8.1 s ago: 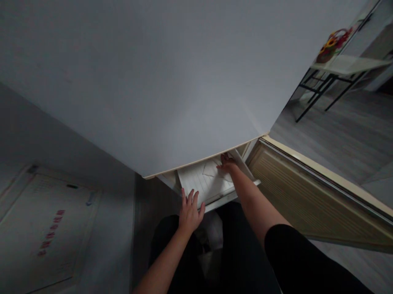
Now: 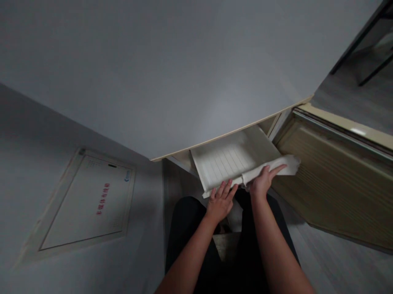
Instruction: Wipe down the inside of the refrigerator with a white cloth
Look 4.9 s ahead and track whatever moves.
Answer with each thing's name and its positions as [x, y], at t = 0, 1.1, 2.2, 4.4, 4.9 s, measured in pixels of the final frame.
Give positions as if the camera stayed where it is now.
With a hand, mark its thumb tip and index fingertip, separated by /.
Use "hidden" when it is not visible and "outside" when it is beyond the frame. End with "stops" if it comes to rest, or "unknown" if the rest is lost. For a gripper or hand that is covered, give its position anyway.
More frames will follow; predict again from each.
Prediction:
white cloth: [271, 169] [225, 145] [230, 144] hidden [248, 148]
white plastic fridge drawer: [236, 159] [223, 149] [222, 143] stops
white plastic fridge drawer: hidden [232, 158] [232, 158] [229, 160] [234, 169]
left hand: [229, 198]/[236, 185] [210, 175]/[200, 161] [212, 176]/[216, 176] [226, 170]/[228, 172] [234, 189]/[237, 190]
right hand: [267, 166]/[286, 165] [211, 143]/[229, 136] [227, 140]/[239, 141] unknown

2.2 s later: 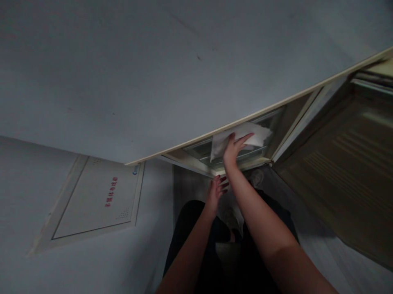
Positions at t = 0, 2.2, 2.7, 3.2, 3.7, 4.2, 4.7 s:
white cloth: [239, 139] hidden [263, 144] [245, 152] [234, 156] [216, 166] [247, 154]
white plastic fridge drawer: [241, 158] [236, 160] [242, 172] [241, 167] stops
left hand: [215, 178]/[220, 177] [233, 170]/[236, 173] [242, 194]/[245, 196] [228, 190]/[222, 183] [223, 189]/[220, 182] stops

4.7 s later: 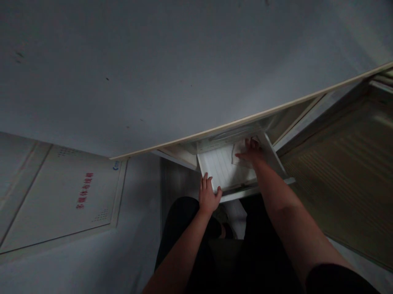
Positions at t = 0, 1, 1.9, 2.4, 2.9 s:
right hand: [234, 155]/[245, 139] [244, 177]/[238, 157] unknown

